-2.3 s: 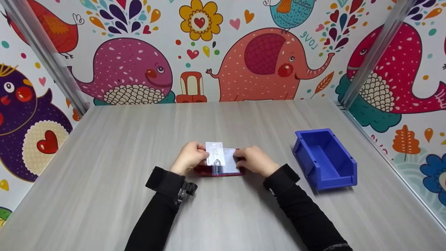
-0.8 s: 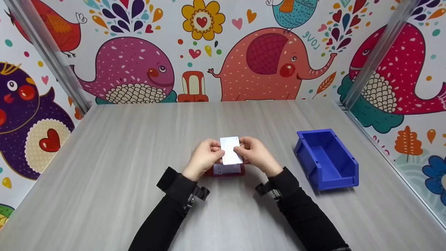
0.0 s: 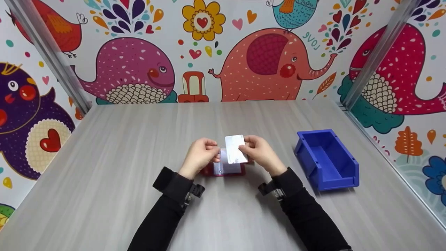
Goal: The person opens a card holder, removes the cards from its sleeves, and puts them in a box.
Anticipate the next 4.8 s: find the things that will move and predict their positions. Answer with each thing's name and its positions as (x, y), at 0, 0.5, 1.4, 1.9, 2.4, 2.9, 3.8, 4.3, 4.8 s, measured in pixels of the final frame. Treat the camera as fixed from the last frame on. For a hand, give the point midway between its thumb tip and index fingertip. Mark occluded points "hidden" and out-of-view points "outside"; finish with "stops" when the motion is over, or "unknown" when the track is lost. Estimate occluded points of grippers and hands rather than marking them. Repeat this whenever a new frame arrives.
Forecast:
white card: (236, 149) (240, 149) (276, 146) (307, 146) (324, 147) (327, 149) (321, 165) stops
left hand: (218, 151) (196, 149) (199, 162) stops
right hand: (238, 149) (243, 148) (280, 144) (311, 143) (329, 145) (332, 147) (330, 147) (330, 145) (324, 145)

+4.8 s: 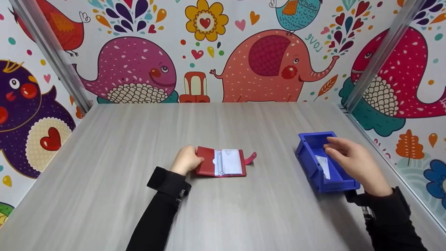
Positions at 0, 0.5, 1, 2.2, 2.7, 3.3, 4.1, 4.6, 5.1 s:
right hand: (326, 147) (311, 149) (283, 151) (245, 159) (238, 161) (238, 166) (237, 167) (235, 169) (231, 169)

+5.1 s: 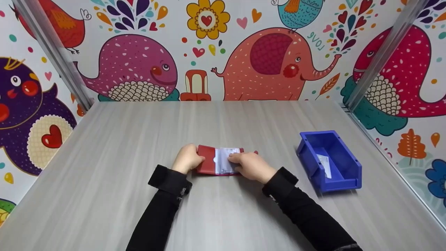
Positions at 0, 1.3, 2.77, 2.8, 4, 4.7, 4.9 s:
left hand: (201, 162) (213, 165) (220, 169) (220, 169) (211, 164) (202, 164) (201, 164)
right hand: (232, 167) (232, 167) (231, 167) (231, 167) (236, 158) (239, 165) (239, 166)

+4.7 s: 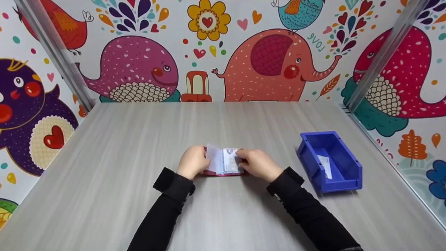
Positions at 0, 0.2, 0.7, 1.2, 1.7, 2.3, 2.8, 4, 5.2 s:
left hand: (203, 165) (202, 164) (201, 166) (201, 167) (202, 167) (201, 167) (204, 163) (219, 165) (220, 163)

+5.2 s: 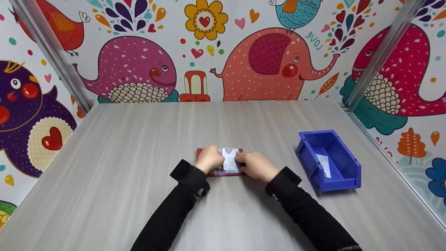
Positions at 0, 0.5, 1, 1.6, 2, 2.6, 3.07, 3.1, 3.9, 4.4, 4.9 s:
white card: (230, 159) (230, 159) (230, 159) (230, 159) (230, 159) (229, 159) (226, 159) (226, 159) (220, 159) (218, 158) (215, 157)
left hand: (219, 163) (220, 162) (220, 161) (220, 160) (220, 160) (219, 161) (217, 161) (217, 161) (211, 160) (210, 160) (206, 157)

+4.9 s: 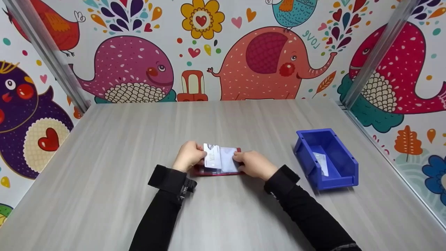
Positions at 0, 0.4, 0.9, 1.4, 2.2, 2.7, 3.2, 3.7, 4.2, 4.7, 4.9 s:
white card: (213, 156) (208, 152) (203, 148) (203, 146) (215, 146) (224, 148) (227, 149) (229, 149) (238, 146) (257, 145) (265, 145)
left hand: (204, 157) (200, 152) (195, 149) (195, 146) (206, 147) (215, 149) (219, 150) (220, 150) (211, 146) (194, 152) (196, 158)
right hand: (238, 169) (238, 169) (239, 169) (237, 167) (231, 146) (231, 146) (232, 147) (233, 146) (243, 144) (262, 141) (270, 141)

